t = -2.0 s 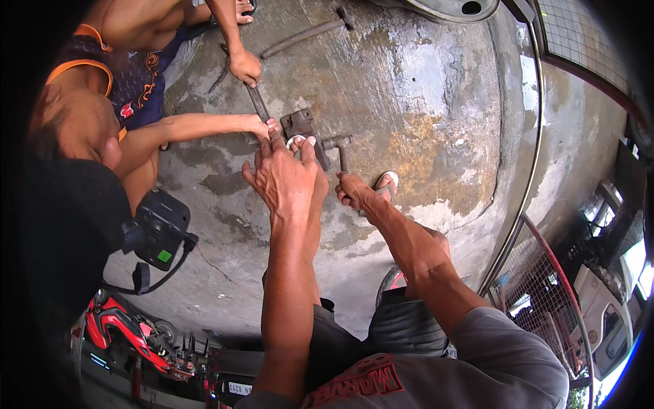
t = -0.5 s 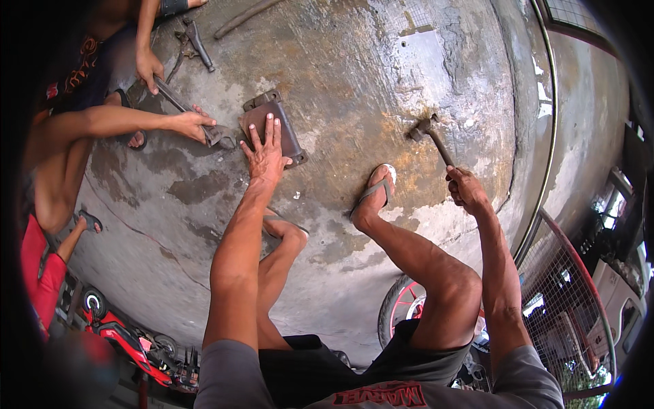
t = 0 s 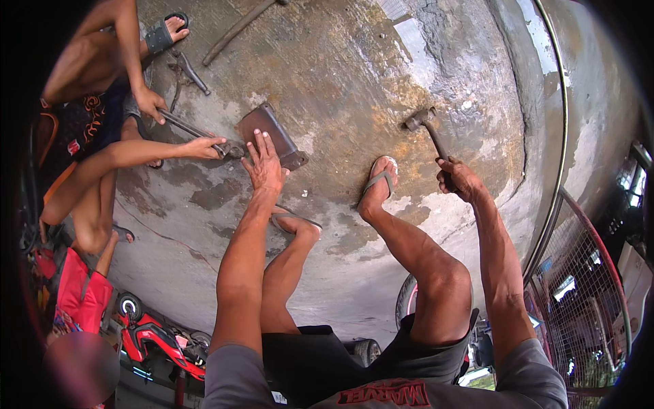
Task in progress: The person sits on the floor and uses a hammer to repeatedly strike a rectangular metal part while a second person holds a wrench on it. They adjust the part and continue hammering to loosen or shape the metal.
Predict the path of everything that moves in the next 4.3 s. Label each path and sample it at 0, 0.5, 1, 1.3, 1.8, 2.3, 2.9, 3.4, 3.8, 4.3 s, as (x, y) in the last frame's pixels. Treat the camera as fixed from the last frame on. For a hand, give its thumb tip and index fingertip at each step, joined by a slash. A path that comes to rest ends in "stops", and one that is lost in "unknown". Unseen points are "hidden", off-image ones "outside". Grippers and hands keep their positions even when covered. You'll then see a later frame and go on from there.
short-handled sledge hammer: (432, 135) (430, 147) (570, 162) (316, 149) (551, 158) (406, 148) (374, 157) (422, 112) (432, 109) (425, 106)
left hand: (286, 170)/(265, 135) (295, 223)/(250, 184) (261, 154)/(230, 141) (259, 138)/(227, 123) (259, 156)/(229, 140) (256, 166)/(226, 148) (283, 183)/(252, 157) (326, 235)/(297, 194) (334, 236)/(332, 199) (300, 229)/(295, 195)
right hand: (439, 161)/(438, 165) (425, 171)/(426, 173) (557, 169)/(543, 166) (338, 157)/(332, 170) (517, 151)/(502, 154) (396, 172)/(389, 182) (368, 178)/(375, 184) (443, 138)/(448, 136) (383, 116)/(390, 112) (261, 118)/(264, 95)

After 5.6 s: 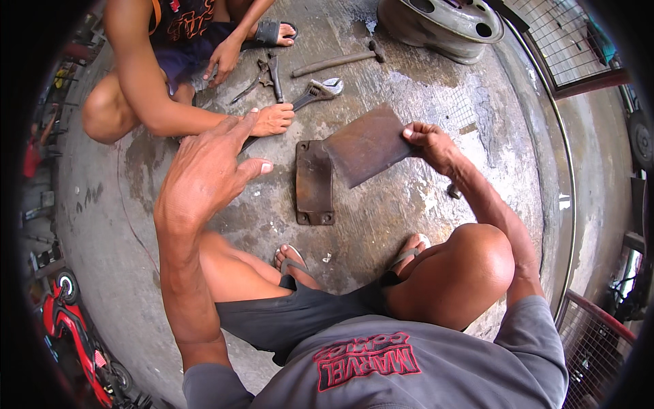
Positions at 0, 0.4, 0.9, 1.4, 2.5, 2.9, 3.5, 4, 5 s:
rusty rectangular metal plate: (369, 144) (315, 178) (313, 178) (312, 179) (309, 194) stops
left hand: (265, 168)/(248, 112) (272, 178)/(258, 125) (276, 186)/(268, 130) unknown
right hand: (403, 129)/(401, 134) (338, 181)/(343, 187) (352, 167)/(347, 177) (342, 175)/(343, 181) (332, 201)/(335, 201) (327, 198)/(336, 204) (332, 203)/(334, 203) stops

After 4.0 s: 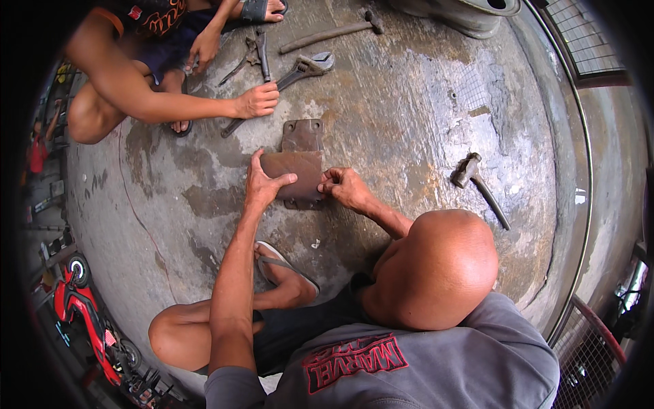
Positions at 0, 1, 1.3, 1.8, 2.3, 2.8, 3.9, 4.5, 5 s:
short-handled sledge hammer: (478, 183) (478, 183) (478, 183) (477, 188) (485, 228) (498, 350) (472, 239) (475, 237) (459, 204)
left hand: (295, 178)/(259, 151) (297, 180)/(260, 151) (310, 176)/(286, 132) (309, 179)/(323, 115) (311, 178)/(329, 115) (319, 165)/(330, 114) (307, 175)/(309, 126) stops
right hand: (322, 187)/(323, 186) (321, 188)/(324, 187) (336, 180)/(338, 178) (470, 192)/(486, 182) (485, 233)/(488, 248) (489, 358)/(490, 359) (468, 236)/(467, 234) (477, 239)/(474, 232) (461, 227)/(465, 227)

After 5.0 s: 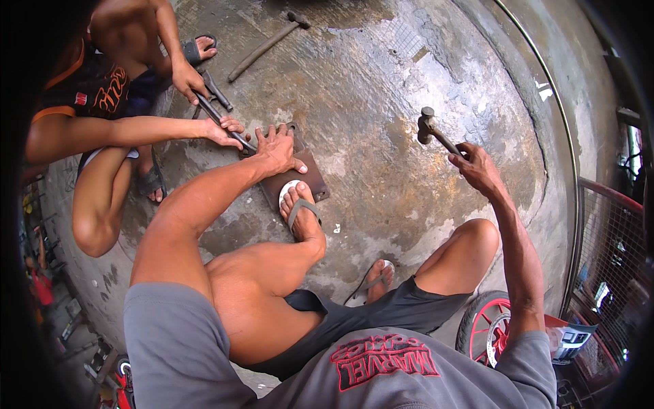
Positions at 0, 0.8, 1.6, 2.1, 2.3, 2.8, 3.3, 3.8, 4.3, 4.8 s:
short-handled sledge hammer: (441, 138) (340, 170) (342, 161) (351, 147) (369, 149) (361, 148) (412, 151) (345, 175) (336, 178) (352, 172)
left hand: (304, 171)/(288, 134) (303, 168)/(289, 131) (309, 167)/(294, 127) (305, 168)/(289, 128) (306, 170)/(291, 129) (303, 171)/(287, 129) (298, 171)/(290, 128) (295, 171)/(293, 129) (290, 172)/(288, 129) (298, 168)/(296, 130)
right hand: (452, 157)/(455, 156) (339, 180)/(344, 191) (344, 174)/(352, 180) (351, 166)/(360, 165) (362, 160)/(369, 169) (352, 166)/(360, 165) (390, 167)/(390, 176) (344, 176)/(344, 193) (334, 185)/(344, 193) (350, 183)/(360, 191)

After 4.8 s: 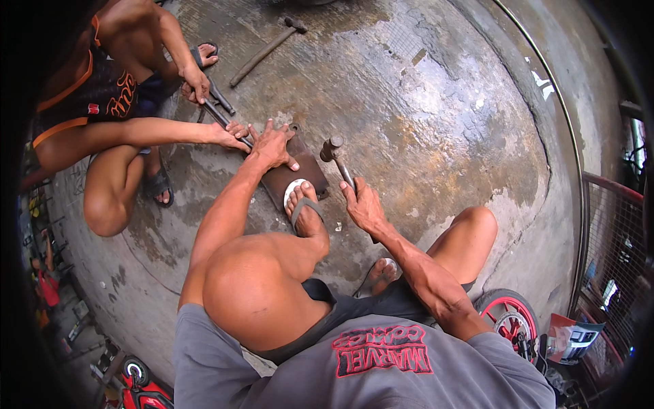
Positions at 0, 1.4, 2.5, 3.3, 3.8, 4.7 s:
short-handled sledge hammer: (344, 172) (366, 165) (401, 159) (356, 171) (396, 141) (507, 156)
right hand: (345, 183)/(357, 191) (363, 182)/(371, 188) (379, 176)/(385, 162) (351, 180)/(356, 188) (392, 165)/(389, 177) (469, 176)/(445, 168)

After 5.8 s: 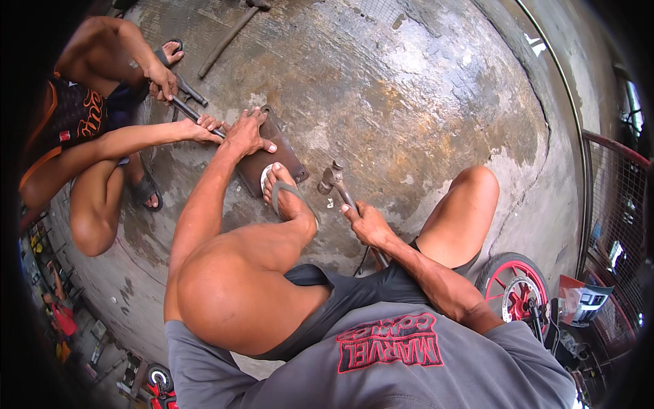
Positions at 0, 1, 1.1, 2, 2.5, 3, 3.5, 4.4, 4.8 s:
short-handled sledge hammer: (344, 196) (342, 164) (356, 134) (390, 174) (486, 128) (358, 136) (344, 174) (366, 140) (330, 176)
right hand: (343, 205)/(353, 216) (343, 178)/(353, 186) (355, 163)/(361, 170) (354, 181)/(364, 173) (405, 150)/(410, 140) (356, 159)/(361, 170) (344, 183)/(352, 190) (352, 168)/(358, 172) (325, 184)/(333, 188)

